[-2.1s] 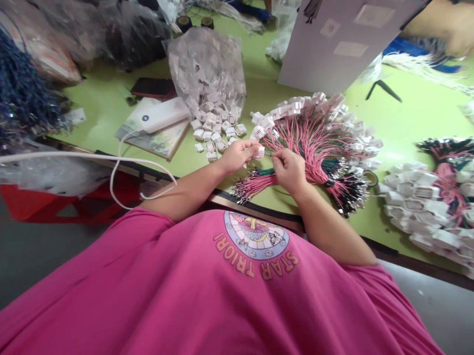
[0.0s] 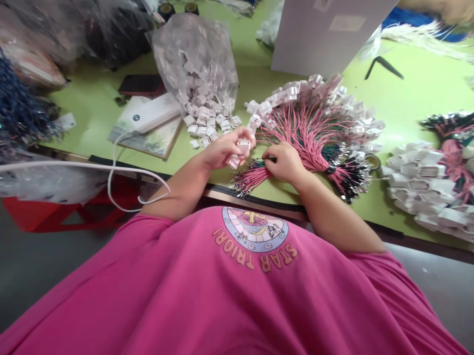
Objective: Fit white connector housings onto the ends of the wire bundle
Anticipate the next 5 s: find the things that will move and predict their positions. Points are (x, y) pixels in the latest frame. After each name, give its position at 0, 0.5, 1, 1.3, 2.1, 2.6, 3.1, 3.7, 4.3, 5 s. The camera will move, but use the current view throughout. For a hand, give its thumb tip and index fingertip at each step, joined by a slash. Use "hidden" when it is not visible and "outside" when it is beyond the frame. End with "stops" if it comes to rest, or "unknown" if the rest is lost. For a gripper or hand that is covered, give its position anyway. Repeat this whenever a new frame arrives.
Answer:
white connector housing: (243, 146) (252, 143) (257, 148) (258, 147) (258, 148) (259, 149) (257, 148) stops
left hand: (249, 145)/(250, 140) (260, 140)/(263, 137) (259, 145)/(261, 147) (260, 138)/(257, 149) (264, 140)/(261, 148) (267, 155)/(264, 149) (262, 153)/(261, 149) (258, 151)/(259, 144) (262, 150)/(260, 145) (261, 144)/(262, 144)
right hand: (268, 160)/(262, 161) (272, 151)/(267, 153) (271, 153)/(266, 156) (271, 151)/(266, 155) (267, 151)/(263, 153) (266, 151)/(264, 154) (268, 151)/(264, 154) (267, 164)/(264, 167) (259, 179)/(261, 180) (274, 154)/(269, 156)

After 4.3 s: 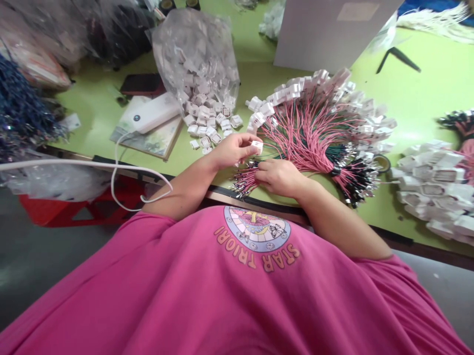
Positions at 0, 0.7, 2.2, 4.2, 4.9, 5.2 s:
pink, green and black wire bundle: (315, 152) (315, 152) (311, 139) hidden (298, 155) (299, 157)
left hand: (263, 151)/(261, 145) (261, 145)/(263, 144) (259, 144)/(256, 138) (293, 64)/(291, 45) (260, 150)/(266, 142) (263, 135)/(265, 135)
right hand: (259, 180)/(261, 181) (275, 155)/(271, 156) (287, 144)/(285, 137) unknown

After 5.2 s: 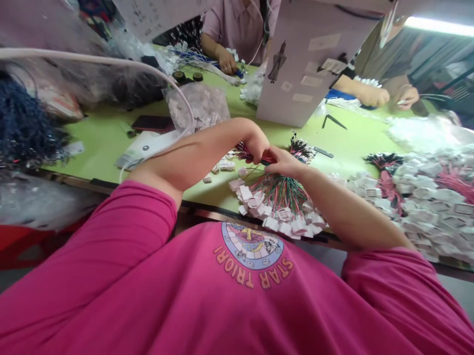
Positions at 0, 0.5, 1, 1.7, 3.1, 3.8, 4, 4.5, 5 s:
pink, green and black wire bundle: (278, 179) (279, 177) (283, 183) (273, 188) (271, 185) stops
white connector housing: hidden hidden hidden (215, 170) (241, 173) (240, 175) (240, 176) (243, 178) (243, 191)
left hand: (252, 164)/(253, 163) (246, 116)/(248, 120) unknown
right hand: (267, 164)/(259, 154) (265, 167)/(266, 164) (254, 159)/(258, 159) (251, 173)/(254, 173) (256, 172)/(254, 175) (252, 177)/(255, 181) (254, 176)/(255, 178) (248, 178)/(252, 181) (252, 167)/(250, 170)

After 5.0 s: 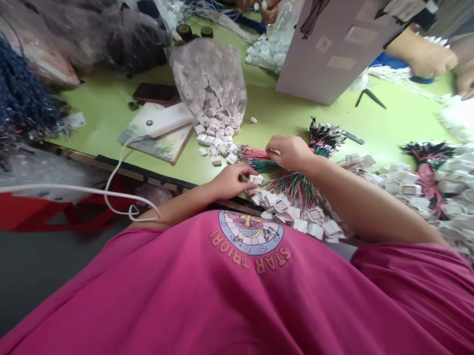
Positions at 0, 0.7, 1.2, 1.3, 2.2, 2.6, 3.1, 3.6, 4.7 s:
pink, green and black wire bundle: (298, 177) (298, 177) (298, 177) (298, 177) (300, 179) (299, 183) (308, 171) stops
white connector housing: (256, 179) (257, 166) (259, 168) (260, 164) (278, 204) hidden hidden hidden hidden
white connector housing: hidden hidden hidden hidden (238, 169) (239, 170) (252, 163) (254, 165) (257, 177)
left hand: (255, 186)/(257, 177) (262, 170)/(260, 163) (266, 174)/(261, 165) (266, 171)/(261, 164) (277, 215)/(279, 205) (242, 174)/(249, 169) (258, 169)/(252, 159) (261, 172)/(258, 162) (259, 184)/(260, 175)
right hand: (267, 153)/(265, 155) (278, 171)/(273, 175) (274, 171)/(270, 174) (274, 169)/(270, 174) (283, 166)/(279, 168) (268, 164)/(269, 167) (269, 165)/(266, 168) (267, 163)/(273, 170) (275, 154)/(271, 155)

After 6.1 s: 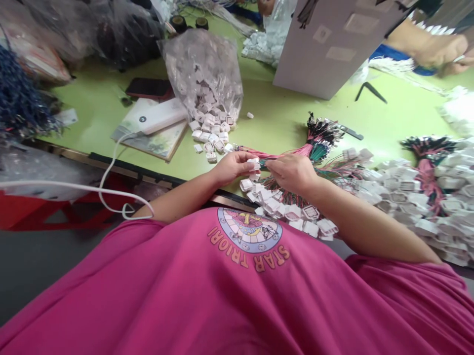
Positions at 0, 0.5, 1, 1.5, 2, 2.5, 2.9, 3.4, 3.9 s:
white connector housing: (253, 164) (254, 164) (255, 164) (254, 164) (256, 165) (263, 176) hidden hidden hidden
white connector housing: hidden hidden hidden hidden hidden (226, 160) (226, 160) (227, 153) (252, 150)
left hand: (257, 165)/(257, 160) (257, 166)/(256, 161) (263, 168)/(260, 162) (260, 169)/(258, 162) (260, 172)/(260, 162) (267, 184)/(267, 175) (258, 194)/(269, 182) (227, 161)/(233, 150) (255, 150)/(254, 145)
right hand: (272, 168)/(273, 173) (273, 167)/(272, 171) (271, 168)/(271, 174) (269, 169)/(268, 175) (268, 170)/(268, 177) (275, 170)/(275, 175) (266, 164)/(266, 165) (270, 164)/(269, 165) (265, 157)/(265, 161)

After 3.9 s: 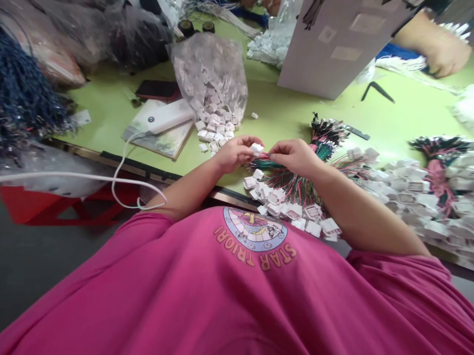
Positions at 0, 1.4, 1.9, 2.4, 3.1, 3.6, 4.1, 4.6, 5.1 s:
white connector housing: (257, 149) (259, 157) (255, 166) (256, 170) (260, 157) (260, 159) stops
left hand: (260, 149)/(259, 144) (263, 157)/(262, 155) (260, 173)/(261, 165) (259, 177)/(261, 168) (264, 160)/(263, 152) (266, 165)/(264, 156) (266, 168)/(265, 160) stops
right hand: (270, 156)/(269, 160) (270, 157)/(269, 161) (269, 157)/(269, 161) (280, 151)/(276, 151) (278, 163)/(275, 165) (275, 164)/(272, 167) (276, 167)/(272, 171) stops

